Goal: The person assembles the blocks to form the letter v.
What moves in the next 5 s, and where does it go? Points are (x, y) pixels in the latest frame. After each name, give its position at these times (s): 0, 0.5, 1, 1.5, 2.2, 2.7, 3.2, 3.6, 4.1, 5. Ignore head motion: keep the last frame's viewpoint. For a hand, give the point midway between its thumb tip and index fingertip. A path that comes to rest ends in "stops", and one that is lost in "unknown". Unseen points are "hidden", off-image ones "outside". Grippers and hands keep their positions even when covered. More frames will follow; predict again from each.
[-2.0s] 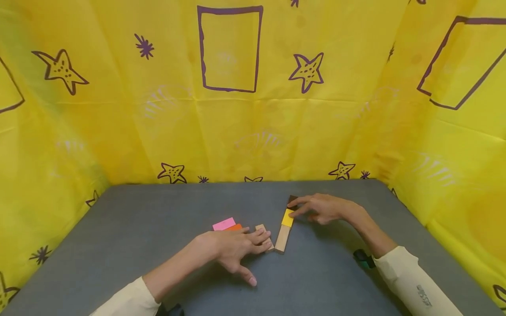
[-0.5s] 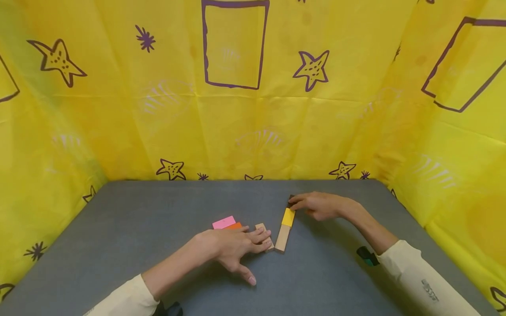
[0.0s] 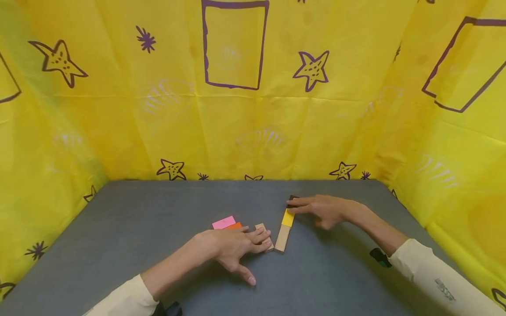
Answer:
orange block: (233, 226) (233, 226) (233, 226) (233, 226) (232, 231) (232, 231) (236, 225) (248, 209) (253, 209) (255, 214)

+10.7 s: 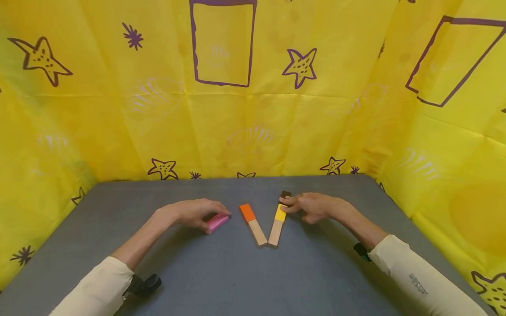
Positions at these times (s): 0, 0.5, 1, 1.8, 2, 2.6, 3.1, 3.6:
pink block: (217, 221) (217, 219) (226, 202) (240, 194) (240, 196) (240, 198) stops
left hand: (217, 226) (218, 223) (228, 206) (242, 196) (240, 194) (240, 199) (241, 200) (242, 204)

